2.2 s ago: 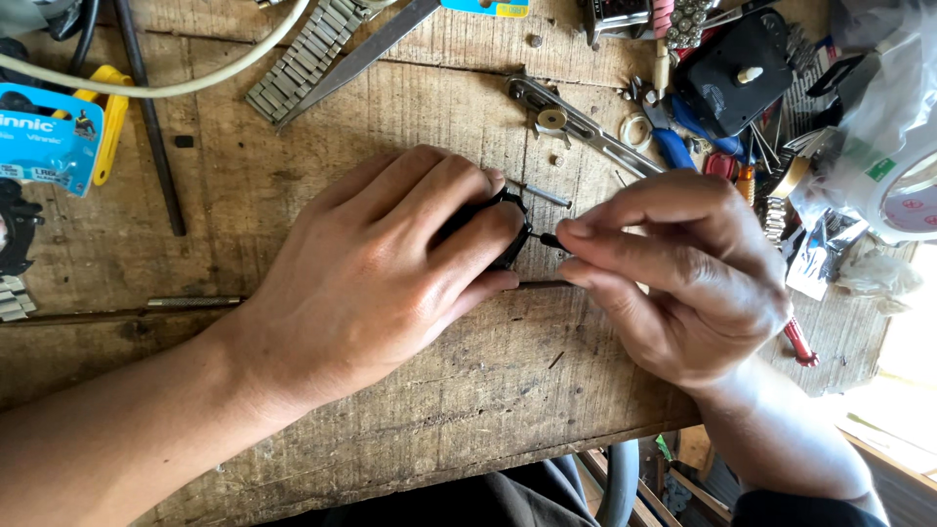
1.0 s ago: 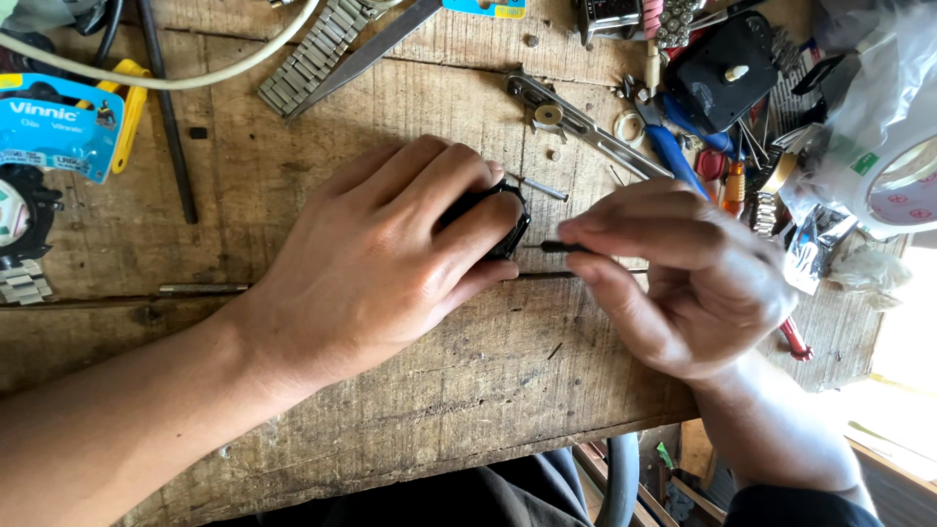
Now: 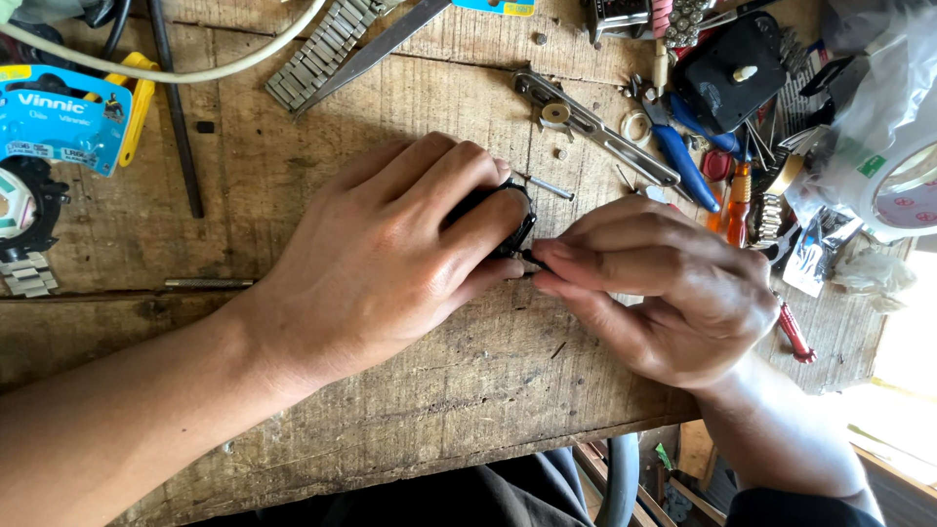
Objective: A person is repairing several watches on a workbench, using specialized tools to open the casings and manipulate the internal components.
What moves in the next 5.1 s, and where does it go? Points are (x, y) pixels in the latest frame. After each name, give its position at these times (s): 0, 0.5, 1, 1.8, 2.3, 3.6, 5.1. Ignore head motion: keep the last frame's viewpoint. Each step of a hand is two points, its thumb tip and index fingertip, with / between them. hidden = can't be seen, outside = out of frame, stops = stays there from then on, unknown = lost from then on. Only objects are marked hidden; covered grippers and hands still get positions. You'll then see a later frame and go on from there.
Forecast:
black watch case: (496, 220) (495, 220) (496, 218) (495, 217) (500, 213) (506, 208) (514, 199)
small black screwdriver: (537, 261) (539, 264) (535, 264) (536, 263) (539, 257) hidden (598, 210)
left hand: (523, 272)/(500, 214) (518, 267)/(502, 207) (517, 266)/(501, 211) (524, 274)/(487, 149) (524, 271)/(484, 166) (524, 266)/(496, 159) (521, 256)/(507, 170)
right hand: (543, 275)/(569, 260) (541, 301)/(549, 279) (544, 305)/(552, 277) (546, 294)/(566, 278) (544, 289)/(567, 263) (548, 264)/(562, 244) (613, 217)/(625, 201)

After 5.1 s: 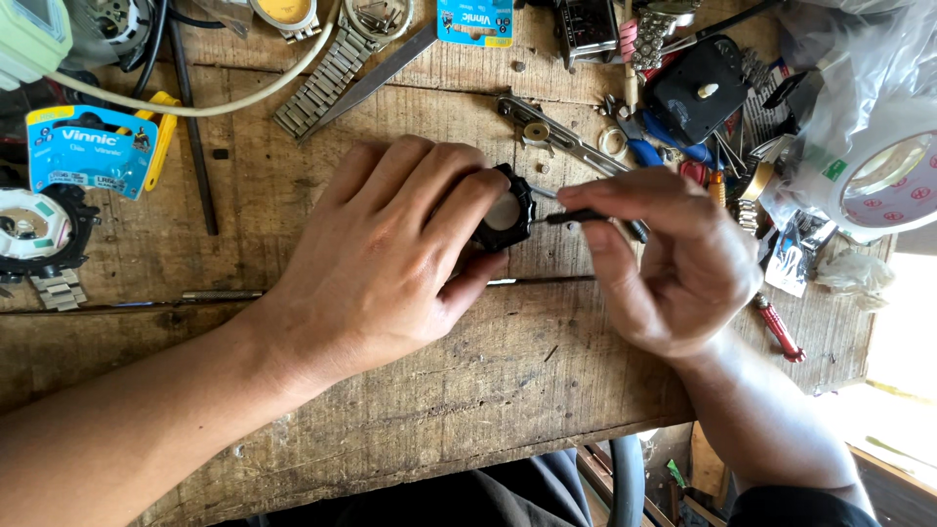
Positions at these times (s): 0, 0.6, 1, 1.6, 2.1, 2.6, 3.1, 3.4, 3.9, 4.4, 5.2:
black watch case: (501, 211) (502, 210) (500, 207) (501, 206) (503, 205) (497, 203) (500, 201) (499, 201) (502, 200) (502, 194) (514, 176)
small black screwdriver: (575, 217) (585, 178) (582, 180) (573, 189) (569, 192) (566, 201) (558, 202) (549, 206) (548, 205) (573, 201) (607, 197)
left hand: (510, 263)/(493, 184) (504, 255)/(495, 192) (519, 266)/(499, 204) (506, 248)/(499, 208) (508, 248)/(503, 204) (497, 244)/(499, 202) (498, 241)/(498, 203) (491, 245)/(496, 204) (491, 239)/(497, 208) (498, 239)/(501, 202) (507, 202)/(508, 188)
right hand: (589, 223)/(598, 208) (603, 190)/(613, 159) (598, 188)/(608, 161) (586, 192)/(600, 168) (576, 193)/(576, 161) (567, 211)/(587, 164) (575, 205)/(572, 182) (551, 225)/(564, 190) (555, 220)/(563, 199) (561, 221)/(566, 183) (637, 207)/(663, 184)

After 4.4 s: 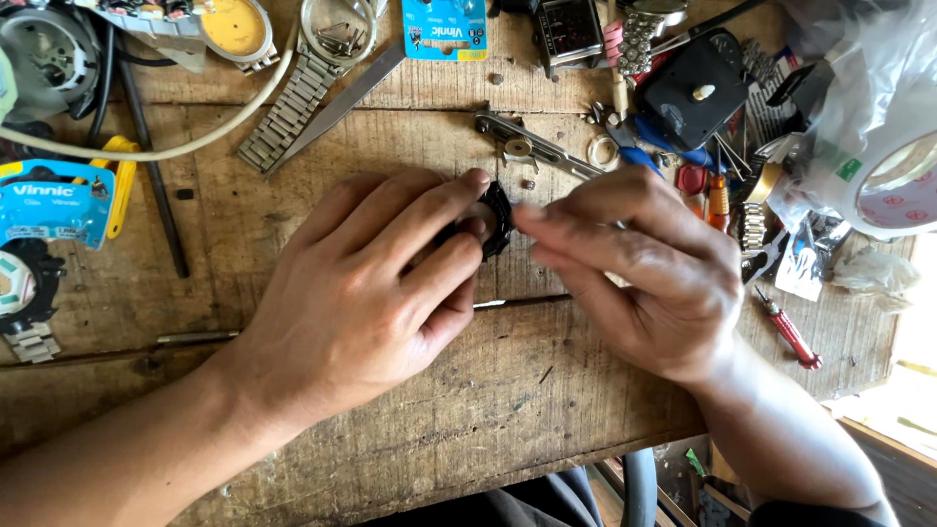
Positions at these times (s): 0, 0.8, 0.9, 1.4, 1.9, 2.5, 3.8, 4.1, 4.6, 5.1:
black watch case: (477, 221) (487, 204) (487, 200) (486, 200) (487, 212) (483, 218) (480, 224) stops
small black screwdriver: (549, 230) (590, 219) (576, 223) (551, 227) (534, 217) (521, 221) (534, 229) (552, 219) (538, 228) (530, 236)
left hand: (476, 266)/(475, 231) (480, 233)/(481, 218) (477, 225)/(478, 217) (478, 225)/(478, 217) (476, 251)/(481, 221) (476, 277)/(478, 230) (471, 270)/(477, 232) stops
right hand: (537, 252)/(537, 216) (622, 229)/(648, 205) (605, 240)/(628, 209) (560, 247)/(592, 218) (556, 244)/(560, 233) (547, 255)/(542, 227) (551, 239)/(532, 202) (548, 231)/(556, 179) (566, 223)/(542, 198) (554, 244)/(538, 216)

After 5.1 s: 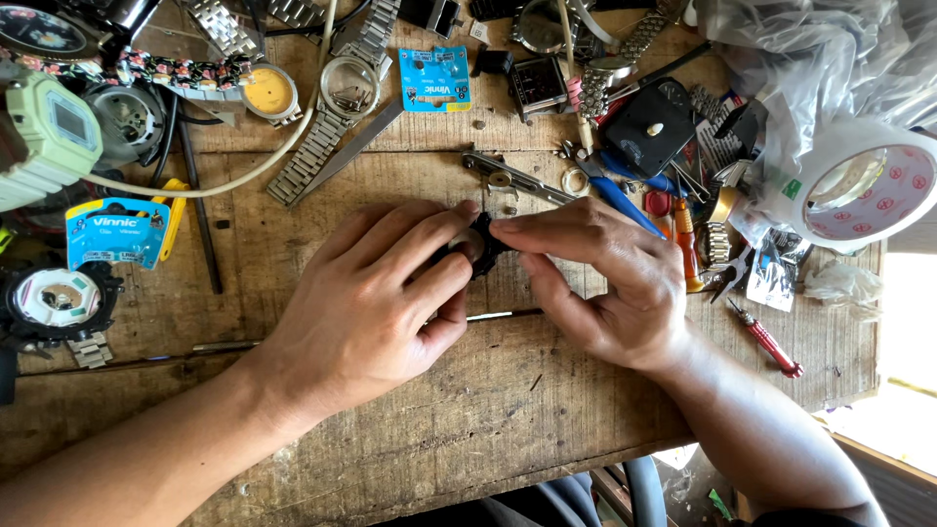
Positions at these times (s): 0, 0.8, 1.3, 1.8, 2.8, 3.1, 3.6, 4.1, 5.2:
small black screwdriver: (505, 247) (539, 238) (532, 246) (520, 259) (510, 268) (510, 265) (522, 272) (508, 268) hidden
left hand: (457, 281)/(466, 260) (488, 308)/(467, 257) (473, 290)/(474, 250) (482, 282)/(475, 248) stops
right hand: (526, 254)/(510, 230) (559, 244)/(550, 215) (545, 250)/(543, 229) (533, 261)/(531, 240) (517, 277)/(526, 250) (533, 272)/(513, 249) (516, 298)/(525, 250) (512, 308)/(519, 270) (522, 293)/(515, 262)

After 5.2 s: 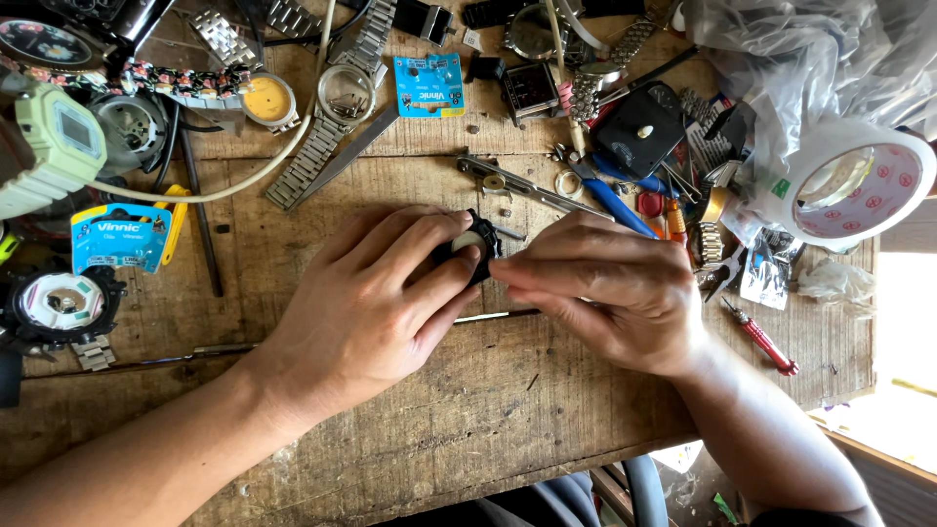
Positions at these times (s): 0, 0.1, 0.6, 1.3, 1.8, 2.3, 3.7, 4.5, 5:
small black screwdriver: hidden hidden (515, 281) (495, 274) (504, 272) (513, 270) hidden hidden hidden
right hand: (516, 294)/(508, 264) (519, 286)/(500, 254) (503, 302)/(509, 255) (501, 314)/(511, 292) (512, 295)/(504, 271) (522, 287)/(510, 240) (505, 297)/(499, 269) (514, 296)/(502, 264) (512, 298)/(494, 261)

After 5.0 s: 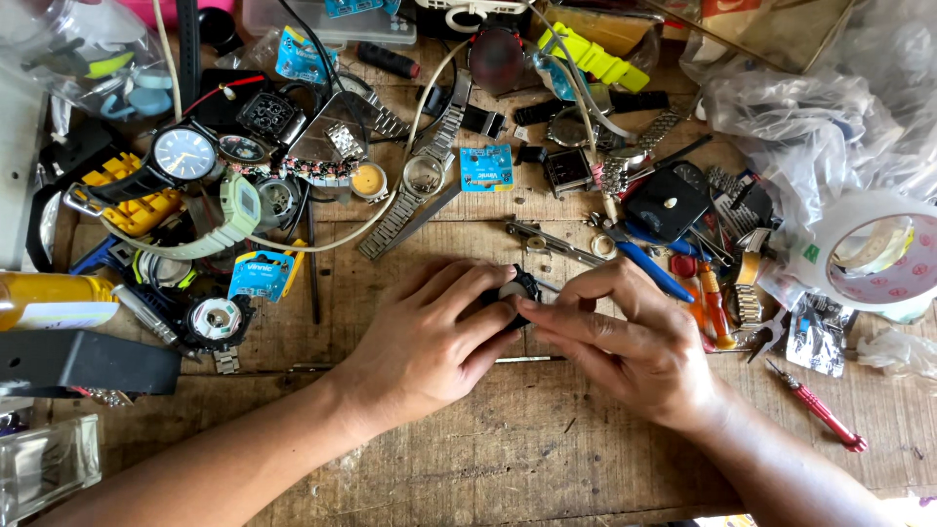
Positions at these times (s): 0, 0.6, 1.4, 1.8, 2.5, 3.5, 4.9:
right hand: (544, 336)/(529, 303) (549, 330)/(527, 306) (544, 336)/(543, 314) (547, 334)/(537, 310) (549, 329)/(544, 309) (550, 321)/(538, 303) (552, 318)/(533, 300)

